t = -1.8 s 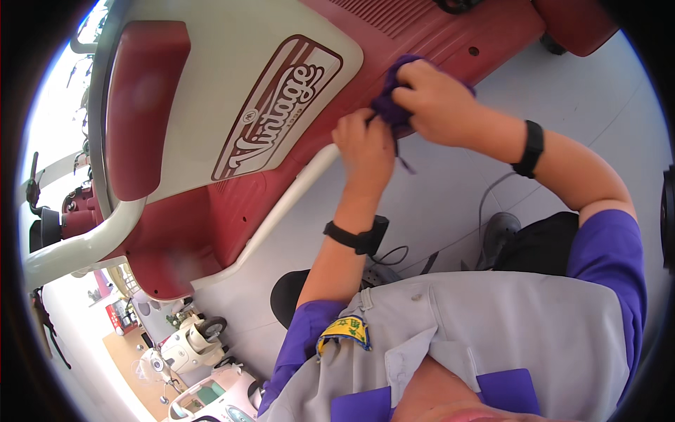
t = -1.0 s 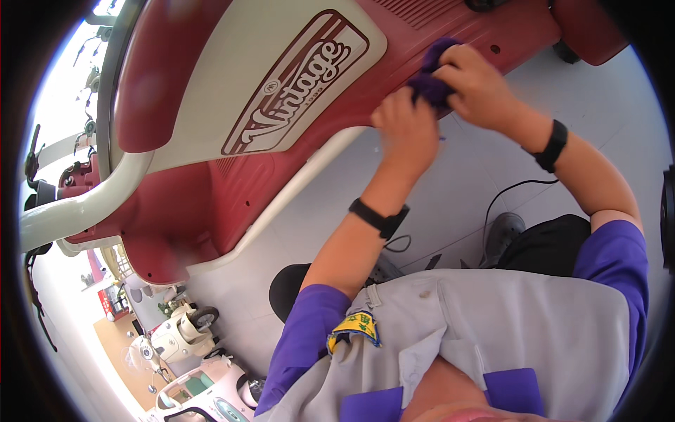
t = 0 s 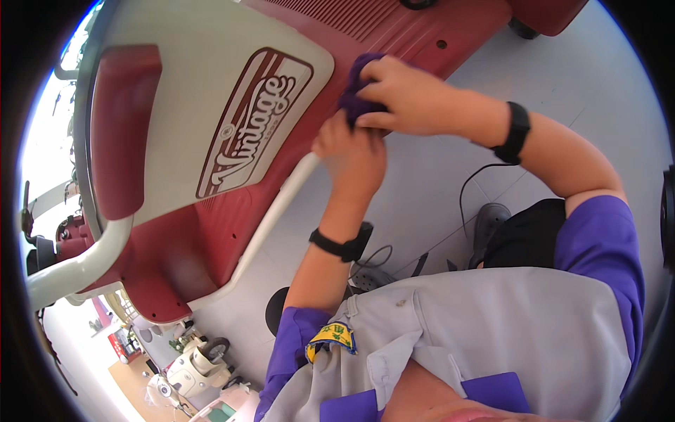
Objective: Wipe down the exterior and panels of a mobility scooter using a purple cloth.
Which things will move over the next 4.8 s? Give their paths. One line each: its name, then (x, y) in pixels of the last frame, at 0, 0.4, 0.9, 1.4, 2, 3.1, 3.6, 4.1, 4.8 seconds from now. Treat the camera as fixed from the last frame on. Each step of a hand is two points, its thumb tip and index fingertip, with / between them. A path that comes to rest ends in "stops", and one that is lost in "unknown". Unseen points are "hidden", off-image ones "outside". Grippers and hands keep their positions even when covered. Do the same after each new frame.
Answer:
purple cloth: (360, 95) (393, 84) (426, 47) (360, 96) (347, 114) (331, 135) (405, 70) (334, 122) (355, 101)
left hand: (378, 124)/(367, 115) (388, 97)/(382, 88) (416, 62)/(412, 59) (357, 117)/(354, 104) (342, 123)/(338, 117) (319, 143)/(313, 137) (380, 72)/(377, 66) (332, 134)/(326, 126) (351, 116)/(341, 104)
right hand: (375, 116)/(369, 95) (401, 79)/(393, 64) (433, 56)/(420, 39) (375, 94)/(359, 85) (355, 108)/(338, 99) (325, 129)/(310, 119) (387, 47)/(374, 35) (339, 120)/(328, 110) (357, 92)/(345, 83)

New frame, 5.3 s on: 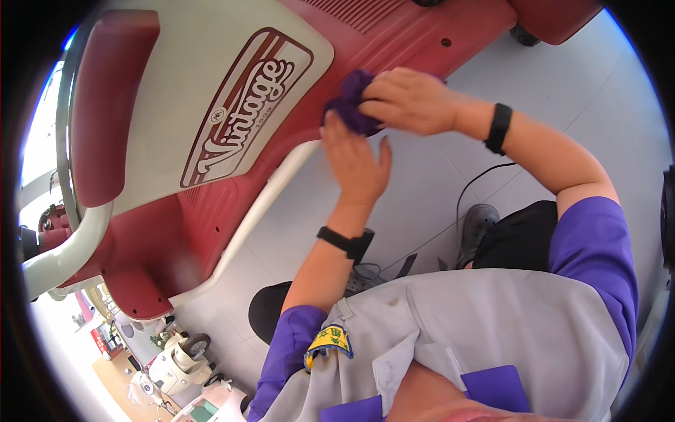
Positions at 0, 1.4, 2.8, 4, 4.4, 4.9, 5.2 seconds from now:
purple cloth: (355, 103) (378, 112) (335, 156) (436, 93) (396, 63) (454, 23) (406, 69)
left hand: (385, 139)/(356, 114) (373, 147)/(370, 149) (280, 174)/(274, 174) (354, 119)/(358, 111) (390, 94)/(375, 58) (450, 63)/(445, 30) (391, 119)/(389, 86)
right hand: (387, 120)/(368, 107) (399, 120)/(378, 124) (332, 138)/(333, 116) (474, 55)/(477, 54) (406, 91)/(399, 69) (469, 39)/(468, 25) (422, 100)/(409, 83)

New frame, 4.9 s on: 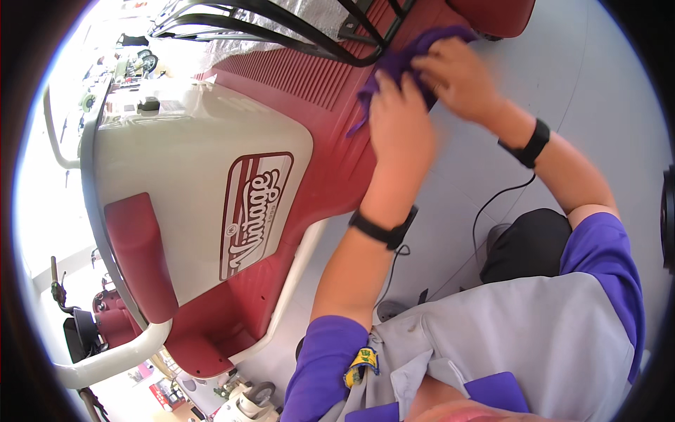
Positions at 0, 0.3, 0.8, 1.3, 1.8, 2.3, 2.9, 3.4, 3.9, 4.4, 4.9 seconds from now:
purple cloth: (406, 65) (378, 134) (437, 30) (394, 131) (429, 64) (404, 120) (408, 113) (436, 56) (395, 101) (418, 41) (415, 34)
left hand: (419, 107)/(401, 75) (380, 185)/(367, 158) (442, 70)/(434, 36) (394, 170)/(398, 145) (431, 104)/(435, 76) (409, 157)/(410, 135) (406, 149)/(408, 125) (434, 89)/(435, 66) (406, 146)/(397, 121) (437, 85)/(423, 53) (449, 82)/(422, 47)
right hand: (426, 77)/(419, 63) (402, 158)/(382, 150) (456, 44)/(443, 22) (428, 141)/(418, 138) (457, 72)/(451, 56) (436, 130)/(425, 129) (436, 121)/(424, 112) (459, 66)/(448, 49) (424, 117)/(404, 103) (438, 53)/(429, 35) (436, 35)/(420, 19)

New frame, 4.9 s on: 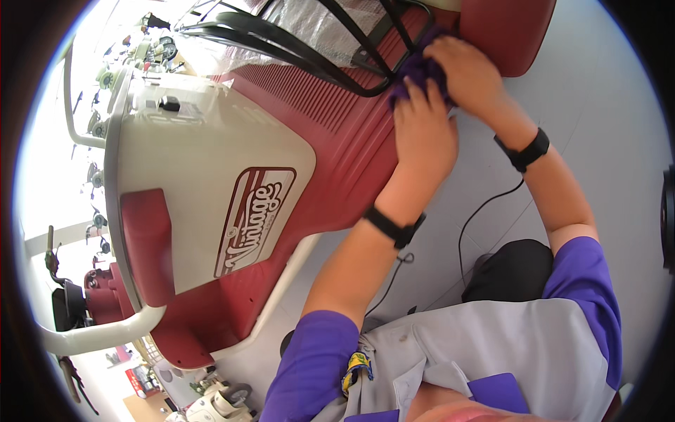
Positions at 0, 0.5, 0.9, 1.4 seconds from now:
purple cloth: (422, 68) (371, 140) (381, 126) (362, 164)
left hand: (448, 117)/(426, 82) (391, 184)/(374, 158) (411, 166)/(390, 139) (392, 211)/(360, 183)
right hand: (441, 70)/(428, 53) (393, 149)/(378, 139) (405, 123)/(388, 108) (388, 175)/(363, 161)

